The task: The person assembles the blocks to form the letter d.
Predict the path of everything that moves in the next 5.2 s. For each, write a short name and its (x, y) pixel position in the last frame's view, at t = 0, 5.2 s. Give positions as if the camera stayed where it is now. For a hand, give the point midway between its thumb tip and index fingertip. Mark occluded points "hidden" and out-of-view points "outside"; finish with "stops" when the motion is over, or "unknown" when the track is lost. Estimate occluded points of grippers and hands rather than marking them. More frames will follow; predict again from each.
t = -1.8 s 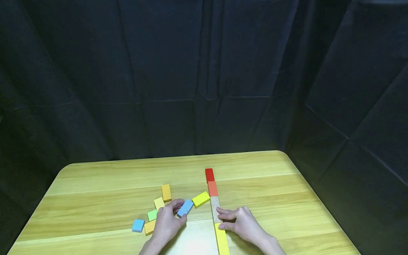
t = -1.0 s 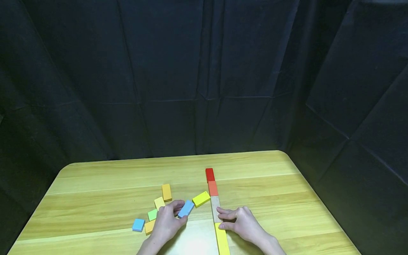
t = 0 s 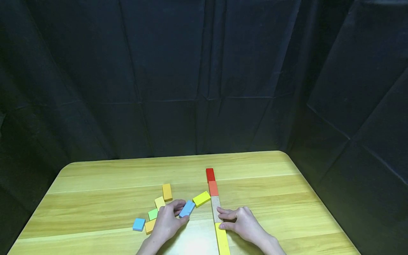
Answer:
left hand: (200, 205) (183, 195)

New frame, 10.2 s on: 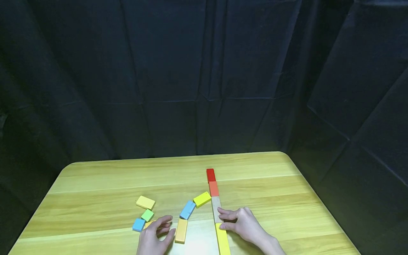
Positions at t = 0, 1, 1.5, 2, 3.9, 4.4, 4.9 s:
pale yellow block: (145, 203) (146, 201) (147, 200) hidden hidden outside outside

